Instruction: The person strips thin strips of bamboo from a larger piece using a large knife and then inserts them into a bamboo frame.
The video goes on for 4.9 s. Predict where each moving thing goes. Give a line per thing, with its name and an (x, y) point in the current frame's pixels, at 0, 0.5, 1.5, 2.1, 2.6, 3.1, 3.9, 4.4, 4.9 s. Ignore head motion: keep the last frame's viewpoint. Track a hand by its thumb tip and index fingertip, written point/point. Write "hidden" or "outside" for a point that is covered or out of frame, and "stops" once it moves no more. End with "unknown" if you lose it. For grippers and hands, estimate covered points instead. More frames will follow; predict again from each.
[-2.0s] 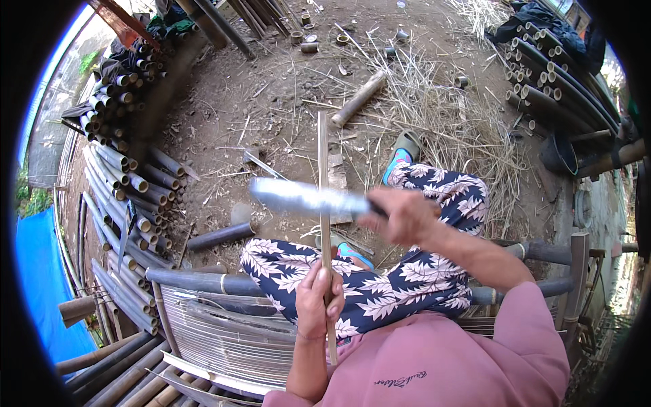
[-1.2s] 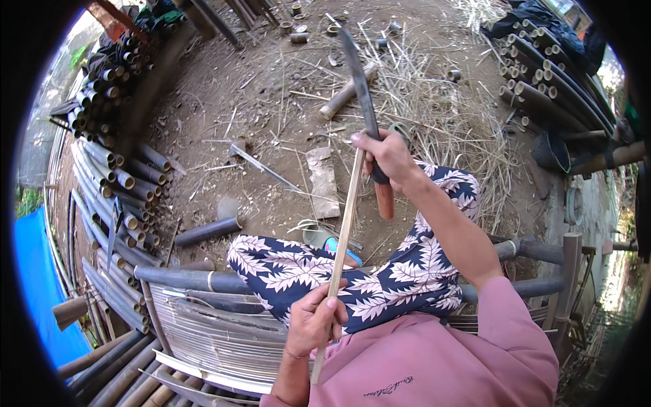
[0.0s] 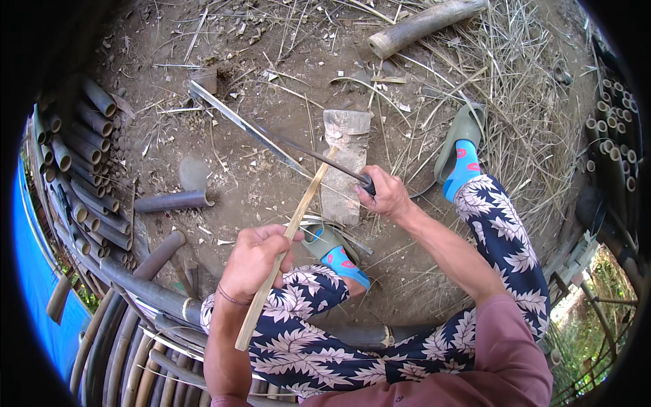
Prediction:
large knife with wooden handle: (331, 163) (350, 162) outside outside outside outside outside outside outside
bamboo strip with pale underside: (288, 239) (287, 244) outside (479, 392) (474, 382) (463, 393) (462, 387) (453, 389) (453, 389)
left hand: (285, 241)/(301, 240) (283, 239)/(298, 233) outside outside (461, 404)/(458, 401) (455, 399)/(471, 406) (456, 396)/(472, 395) (476, 398)/(490, 395) (459, 394)/(478, 396)
right hand: (358, 184)/(367, 172) (368, 176)/(378, 170) outside outside outside outside outside (407, 406)/(409, 405) outside

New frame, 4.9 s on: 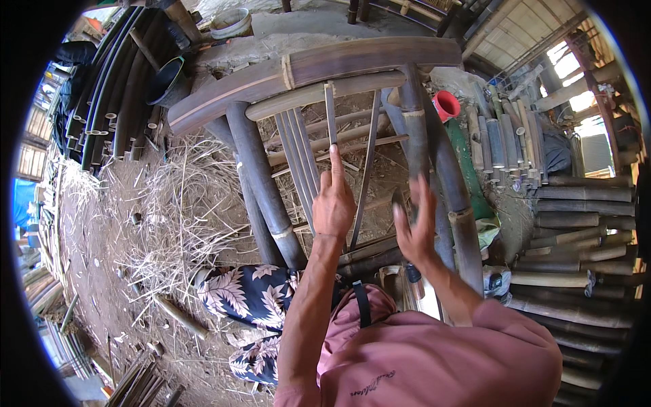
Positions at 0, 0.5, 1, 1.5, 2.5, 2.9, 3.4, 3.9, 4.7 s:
large knife with wooden handle: (406, 249) (406, 249) (406, 249) (406, 249) (406, 249) (406, 249) (406, 249) (431, 258) (407, 162)
thin bamboo slat: (334, 158) (364, 154) (367, 158) (348, 162) (329, 172) (328, 175) (322, 179) stops
left hand: (345, 182)/(330, 148) (366, 179)/(365, 162) (370, 178)/(368, 156) (354, 183)/(351, 157) (344, 208)/(333, 183) (375, 203)/(358, 179) (331, 203)/(322, 195) (363, 211)/(356, 194) (372, 203)/(361, 186)
right hand: (395, 211)/(417, 180) (360, 129)/(374, 101) (362, 133)/(378, 102) (361, 143)/(364, 137) (389, 127)/(401, 107) (380, 129)/(388, 114) (416, 182)/(433, 163) (429, 286)/(435, 270) (388, 142)/(386, 156)

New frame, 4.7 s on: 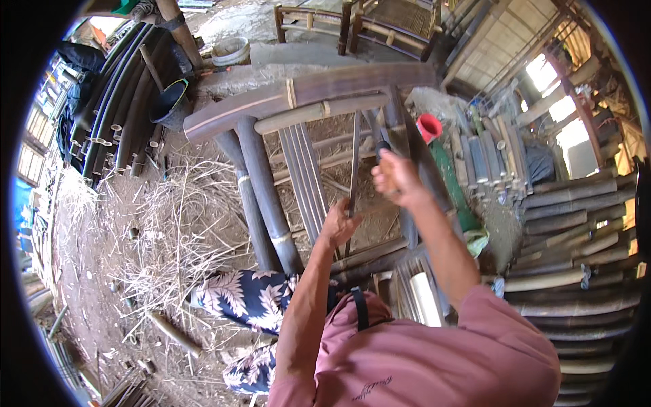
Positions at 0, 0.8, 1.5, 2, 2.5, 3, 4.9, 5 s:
large knife with wooden handle: (384, 148) (346, 155) (376, 152) (350, 141) (346, 137) (346, 141) (403, 224) (403, 224)
bamboo strip with pale underside: (354, 183) (337, 184) (337, 169) (335, 178) (337, 175) (336, 176) (346, 180) (342, 183)
left hand: (362, 209)/(352, 195) (371, 233)/(350, 206) (343, 198)/(339, 194) (349, 200)/(348, 193) (353, 200)/(348, 200) (349, 204)/(346, 206) (339, 160)/(338, 131) (340, 158)/(340, 129)
right hand: (372, 150)/(372, 163) (358, 154)/(358, 168) (379, 160)/(378, 169) (350, 146)/(353, 161) (356, 141)/(356, 161) (356, 148)/(357, 161) (333, 177)/(336, 176) (333, 174)/(336, 171)

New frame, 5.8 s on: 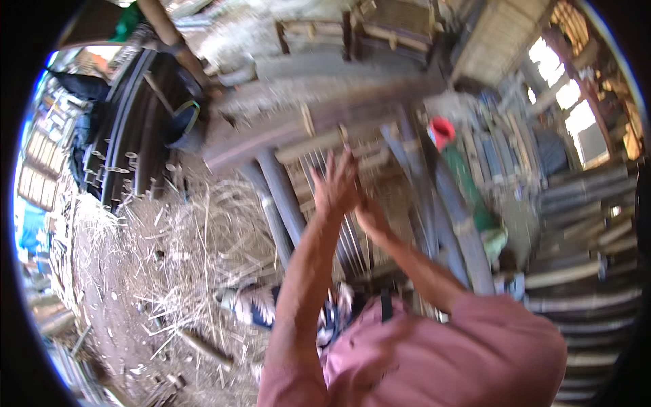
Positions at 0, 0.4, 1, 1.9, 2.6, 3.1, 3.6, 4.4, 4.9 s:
large knife with wooden handle: (425, 241) (425, 241) (425, 241) (425, 241) (428, 261) (402, 193) (361, 168) (366, 168) (375, 166)
left hand: (358, 189)/(357, 159) (363, 189)/(346, 154) (368, 202)/(355, 208) (362, 204)/(361, 213) (361, 196)/(368, 213) (362, 197)/(367, 215) (354, 199)/(362, 214) (366, 214)/(322, 219) (356, 213)/(321, 218)
right hand: (358, 208)/(358, 205) (358, 199)/(354, 212) (340, 139)/(348, 147) (338, 133)/(339, 153) (429, 287)/(440, 275) (411, 193)/(408, 208) (358, 160)/(359, 171) (364, 159)/(365, 170) (364, 168)/(363, 183)

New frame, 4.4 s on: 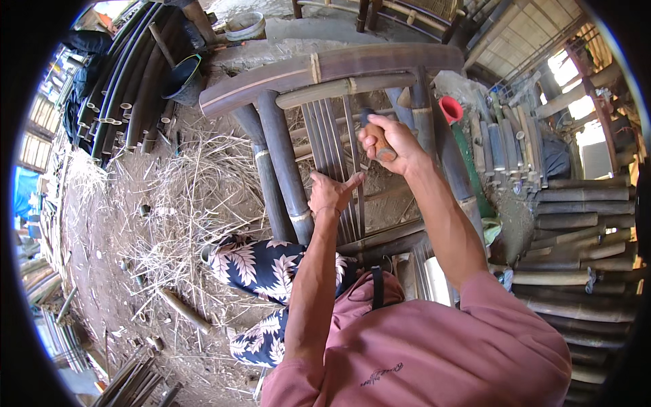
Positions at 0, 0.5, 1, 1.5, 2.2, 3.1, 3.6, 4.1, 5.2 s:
large knife with wooden handle: (370, 122) (392, 114) (376, 246) (175, 400) (202, 402) (207, 382) (201, 396) (221, 405) (222, 398)
bamboo strip with pale underside: (357, 168) (350, 163) (333, 173) hidden hidden hidden hidden hidden hidden
dark brown bamboo strip: hidden hidden hidden (260, 375) (260, 376) outside (221, 397) (228, 400) (224, 392)
left hand: (363, 177)/(316, 178) (353, 175)/(314, 177) (282, 238)/(277, 231) (287, 337)/(292, 336) (267, 361)/(273, 364) outside (242, 381)/(240, 386) (247, 371)/(241, 379) (204, 384)/(202, 384)
right hand: (368, 115)/(367, 127) (367, 126)/(364, 141) (391, 253)/(379, 236) (206, 303)/(192, 292) (224, 334)/(222, 328) (240, 333)/(227, 329) (235, 356)/(230, 349) (249, 372)/(241, 367) (245, 363)/(241, 357)

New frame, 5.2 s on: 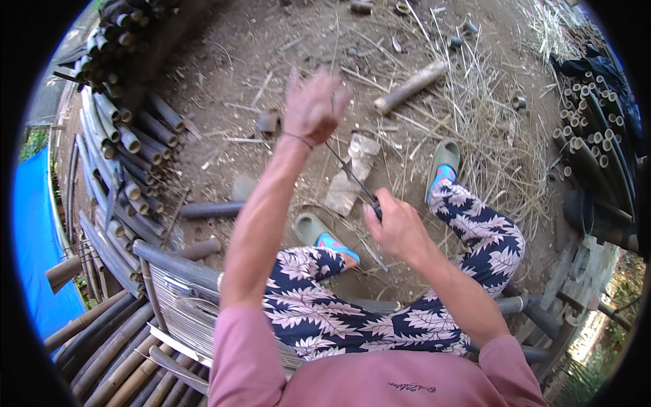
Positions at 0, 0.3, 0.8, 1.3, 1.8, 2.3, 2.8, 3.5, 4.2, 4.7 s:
large knife with wooden handle: (353, 178) (344, 176) (328, 186) (376, 214) (403, 182) (362, 279) (413, 200) (376, 270) (460, 151) (415, 254)
dark brown bamboo strip: (341, 158) (352, 156) (360, 155) (341, 161) (353, 228) (386, 269) (406, 301) (427, 316) (423, 330) (309, 401)
left hand: (344, 90)/(334, 78) (329, 139)/(326, 146) (315, 167)/(312, 173) (283, 170)/(276, 169) (332, 252)/(336, 251) (351, 289)/(356, 288) (359, 326)/(363, 312) (366, 310)/(372, 282) (362, 359)/(367, 336) (367, 286)/(356, 284)
right hand: (368, 210)/(378, 204) (360, 204)/(370, 200) (351, 210)/(356, 206) (387, 228)/(391, 223) (418, 225)/(428, 203) (375, 292)/(394, 267) (425, 227)/(439, 217) (393, 300)/(414, 274) (480, 193)/(478, 192) (397, 277)/(392, 282)

